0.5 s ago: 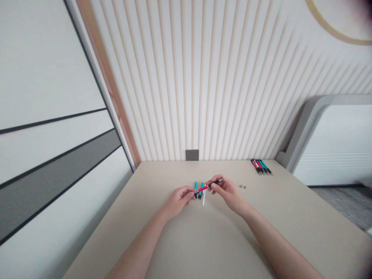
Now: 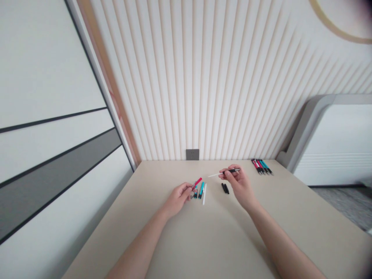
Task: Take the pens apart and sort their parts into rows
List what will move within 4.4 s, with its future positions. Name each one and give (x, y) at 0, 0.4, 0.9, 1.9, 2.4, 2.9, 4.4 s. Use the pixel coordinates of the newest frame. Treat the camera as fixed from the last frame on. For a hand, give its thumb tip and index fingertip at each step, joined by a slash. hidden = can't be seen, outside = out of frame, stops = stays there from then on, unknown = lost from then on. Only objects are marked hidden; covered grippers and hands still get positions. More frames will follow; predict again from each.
red pen barrel: (197, 183) (186, 177) (193, 191) (197, 190) (200, 188) (196, 187) (197, 191)
black pen grip with refill: (231, 171) (228, 173) (227, 175) (233, 176) (222, 181) (210, 188) (215, 194)
left hand: (193, 188)/(196, 191) (186, 183)/(189, 182) (191, 191)/(197, 187) (193, 192)/(197, 190) (194, 192)/(198, 190) (190, 187)/(188, 184) (193, 189)/(193, 201)
right hand: (227, 172)/(229, 170) (224, 174)/(225, 171) (223, 177)/(224, 173) (228, 179)/(231, 174) (217, 183)/(219, 180) (209, 190)/(206, 190) (208, 195)/(207, 196)

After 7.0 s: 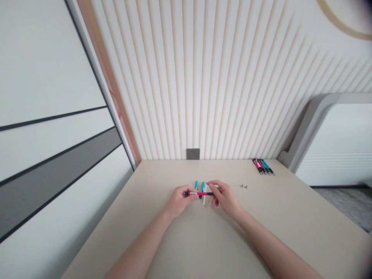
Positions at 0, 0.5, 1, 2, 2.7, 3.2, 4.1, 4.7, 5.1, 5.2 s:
red pen barrel: (196, 194) (195, 191) (197, 185) stops
black pen grip with refill: (209, 194) (209, 192) (207, 186) (207, 184) (208, 183) (209, 183) (209, 184) (209, 183) (211, 184) (212, 184)
left hand: (199, 195)/(197, 196) (198, 193)/(196, 193) (192, 186)/(190, 181) (191, 184)/(190, 183) (189, 184)/(190, 183) (185, 182)/(189, 184) (185, 183)/(190, 179) (185, 185)/(193, 183) (191, 184)/(190, 182) (192, 184)/(191, 182)
right hand: (209, 185)/(205, 186) (211, 184)/(210, 197) (210, 185)/(209, 194) (211, 186)/(209, 186) stops

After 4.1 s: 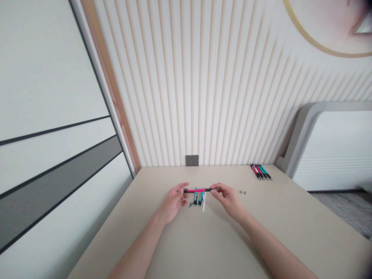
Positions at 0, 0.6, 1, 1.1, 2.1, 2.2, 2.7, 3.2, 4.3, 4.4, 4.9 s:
red pen barrel: (196, 191) (196, 191) (198, 192) (198, 192) (250, 174) (252, 174) (254, 170) stops
black pen grip with refill: (208, 190) (208, 189) (210, 190) (211, 190) (256, 180) (257, 181) (258, 176) stops
left hand: (185, 189)/(190, 185) (185, 191)/(193, 189) (190, 190)/(190, 189) (191, 191)/(190, 189) (189, 195)/(192, 196) (190, 196)/(192, 196) (192, 198)/(194, 199) (193, 198)/(195, 200) (194, 200)/(198, 202) stops
right hand: (212, 191)/(210, 190) (212, 191)/(210, 190) (212, 192)/(208, 190) (212, 194)/(208, 191) (259, 184)/(260, 185) (260, 185)/(259, 185) (261, 179)/(262, 178) (259, 176)/(259, 175) (258, 175)/(270, 174) (258, 175)/(270, 174) (252, 179)/(272, 180)

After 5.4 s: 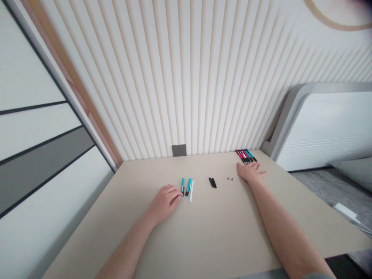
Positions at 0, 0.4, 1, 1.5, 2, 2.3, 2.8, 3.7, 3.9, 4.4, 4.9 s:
left hand: (180, 197)/(183, 198) (181, 197)/(184, 198) (181, 198)/(184, 199) (181, 198)/(184, 200) (179, 195)/(182, 195) (179, 200)/(185, 190) (177, 199)/(183, 192) (179, 194)/(184, 186) (178, 192)/(183, 188) (175, 189)/(180, 185) (171, 186)/(174, 183)
right hand: (240, 163)/(255, 162) (237, 165)/(253, 164) (239, 163)/(257, 163) (241, 163)/(255, 162) (245, 164)/(257, 162) (244, 165)/(256, 160) (203, 180)/(200, 176) (218, 173)/(217, 167) (218, 174)/(216, 168) (211, 179)/(209, 174) (210, 180)/(206, 176)

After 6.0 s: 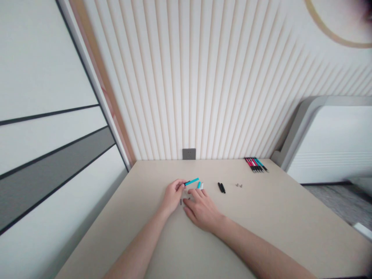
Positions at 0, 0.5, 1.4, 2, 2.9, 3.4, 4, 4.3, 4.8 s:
small metal springs: (181, 201) (189, 204) (191, 202) stops
left hand: (185, 185)/(187, 182) (186, 185)/(187, 183) (190, 189)/(192, 185) (187, 188)/(190, 186) (190, 190)/(194, 189) (190, 190)/(191, 188) (189, 188)/(190, 188) (190, 189)/(191, 189) (185, 184)/(185, 182)
right hand: (186, 209)/(185, 203) (192, 204)/(187, 200) (209, 184)/(204, 181) (201, 193)/(199, 192) (204, 189)/(201, 187) (205, 188)/(202, 187) (206, 186)/(203, 184) (204, 189)/(202, 186) (205, 196)/(202, 198)

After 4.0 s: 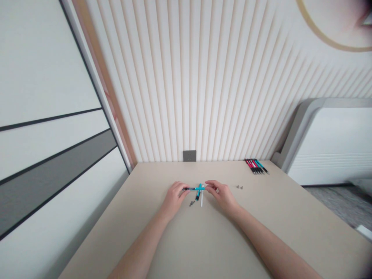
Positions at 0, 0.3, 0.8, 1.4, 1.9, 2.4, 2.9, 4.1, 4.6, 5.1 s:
white pen refill: (202, 198) (202, 198) (202, 198) (202, 198) (203, 198) (203, 198) (203, 200) (208, 189) (208, 189) (206, 186)
left hand: (190, 190)/(191, 190) (191, 191)/(192, 190) (186, 186)/(186, 184) (187, 188)/(188, 188) (187, 189)/(188, 188) (188, 189)/(189, 188) (188, 189)/(190, 189) (189, 190)/(190, 190) (189, 190)/(190, 190) (187, 189)/(188, 188)
right hand: (207, 188)/(204, 185) (205, 191)/(202, 188) (206, 197)/(203, 200) (205, 204)/(203, 205) (204, 205)/(204, 206) (204, 206)/(203, 208) (203, 208)/(203, 211) (209, 191)/(204, 191) (207, 192)/(204, 181) (210, 187)/(207, 186)

